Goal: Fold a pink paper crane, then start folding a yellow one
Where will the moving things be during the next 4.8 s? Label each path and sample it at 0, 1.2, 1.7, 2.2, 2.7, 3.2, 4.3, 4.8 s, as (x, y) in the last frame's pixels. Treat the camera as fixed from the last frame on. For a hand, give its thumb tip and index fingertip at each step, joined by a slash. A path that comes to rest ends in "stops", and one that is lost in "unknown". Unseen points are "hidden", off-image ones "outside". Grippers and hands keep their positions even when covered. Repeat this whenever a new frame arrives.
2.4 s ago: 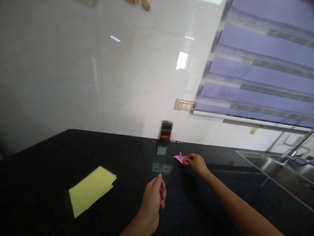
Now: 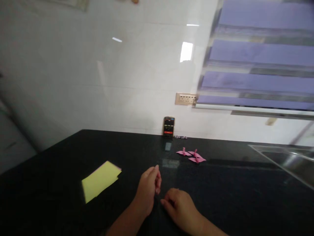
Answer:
yellow paper sheet: (100, 182) hidden (186, 180) (187, 191) (175, 181) (179, 177) stops
right hand: (168, 200)/(170, 206) (171, 207)/(175, 217) (196, 171)/(186, 172) (193, 173)/(188, 178) (194, 190)/(183, 177) (189, 176)/(186, 176) (192, 171)/(191, 178) (192, 171)/(191, 178)

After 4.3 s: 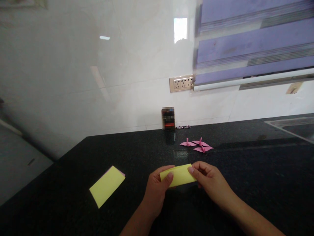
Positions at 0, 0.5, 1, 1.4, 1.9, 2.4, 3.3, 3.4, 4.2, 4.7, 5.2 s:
yellow paper sheet: (179, 176) (179, 177) (180, 178) (182, 189) (183, 187) (184, 187) (184, 184) (184, 184) (184, 187) (184, 188) (184, 190)
left hand: (173, 174)/(174, 168) (177, 179)/(174, 169) (175, 176)/(175, 173) (180, 181)/(182, 184) (181, 183)/(182, 179) (180, 181)/(184, 178) (176, 173)/(183, 177) (176, 173)/(185, 178) (178, 177)/(186, 179) (179, 178)/(185, 182) (181, 183)/(181, 184)
right hand: (190, 169)/(190, 175) (190, 168)/(190, 176) (189, 169)/(189, 176) (187, 174)/(188, 181) (189, 171)/(188, 178) (189, 171)/(189, 178) (184, 178)/(184, 180) (184, 178)/(184, 181) (183, 180)/(185, 183) (183, 179)/(183, 182) (181, 184)/(181, 183)

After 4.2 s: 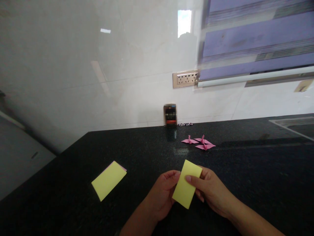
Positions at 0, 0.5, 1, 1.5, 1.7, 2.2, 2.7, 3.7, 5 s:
yellow paper sheet: (187, 184) (187, 184) (187, 186) (187, 189) (189, 191) (189, 191) (189, 191) (188, 184) (190, 185)
left hand: (181, 174)/(189, 176) (182, 174)/(188, 178) (184, 179)/(184, 181) (185, 179)/(185, 185) (186, 181)/(186, 187) (186, 182)/(187, 188) (186, 182)/(187, 188) (182, 176)/(186, 182) (187, 181)/(186, 187)
right hand: (186, 176)/(187, 179) (185, 175)/(186, 178) (183, 180)/(184, 180) (189, 168)/(188, 173) (190, 168)/(189, 174) (190, 169)/(189, 175) (190, 168)/(189, 175) (184, 179)/(183, 180) (186, 183)/(183, 180)

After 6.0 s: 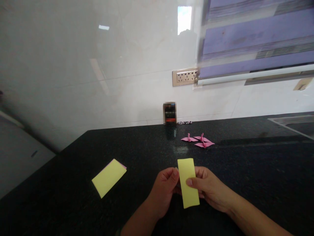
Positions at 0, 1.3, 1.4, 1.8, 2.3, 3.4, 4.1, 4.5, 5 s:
yellow paper sheet: (188, 183) (186, 183) (186, 186) (188, 189) (189, 190) (196, 186) (184, 170) (184, 168) (182, 178)
left hand: (179, 170)/(188, 177) (183, 175)/(183, 182) (184, 177)/(183, 183) (185, 179)/(184, 186) (186, 180)/(185, 186) (191, 188)/(191, 195) (182, 173)/(185, 180) (183, 173)/(186, 178) (181, 178)/(181, 166)
right hand: (186, 182)/(180, 181) (186, 174)/(182, 169) (188, 168)/(184, 163) (188, 169)/(188, 172) (188, 170)/(189, 173) (192, 162)/(192, 167) (189, 168)/(190, 174) (191, 164)/(189, 171) (192, 177)/(188, 180)

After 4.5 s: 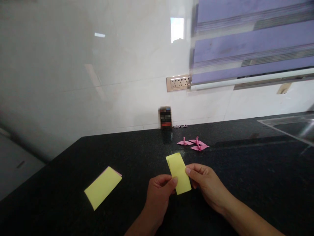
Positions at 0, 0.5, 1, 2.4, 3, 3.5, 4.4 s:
yellow paper sheet: (179, 173) (177, 184) hidden (179, 182) (181, 177) (175, 185) (181, 180)
left hand: (178, 178)/(181, 183) (176, 184)/(176, 171) (174, 186)/(179, 187) (171, 182)/(174, 186) (169, 176)/(172, 179) (171, 174)/(176, 181) (176, 182)/(180, 175)
right hand: (186, 169)/(184, 176) (187, 182)/(183, 186) (184, 184)/(182, 188) (186, 184)/(185, 186) (184, 175)/(182, 177) (181, 194)/(174, 194) (181, 178)/(181, 180)

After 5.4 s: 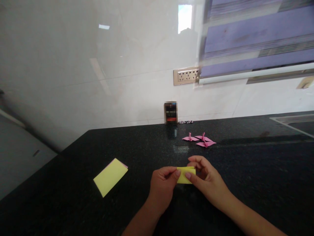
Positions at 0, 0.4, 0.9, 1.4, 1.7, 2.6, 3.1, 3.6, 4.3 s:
yellow paper sheet: (185, 175) (184, 175) (184, 175) (184, 175) (184, 174) (184, 174) (186, 176) (189, 182) (190, 175)
left hand: (180, 171)/(184, 171) (179, 170)/(181, 171) (179, 169)/(181, 170) (178, 169)/(181, 170) (178, 169)/(182, 171) (178, 169)/(181, 168) (180, 172)/(185, 171) (185, 177)/(190, 178) (187, 182)/(187, 178)
right hand: (187, 173)/(188, 165) (188, 170)/(187, 174) (189, 168)/(187, 176) (189, 170)/(185, 174) (189, 168)/(186, 175) (189, 170)/(184, 171) (189, 170)/(185, 167) (190, 173)/(188, 178) (193, 168)/(193, 174)

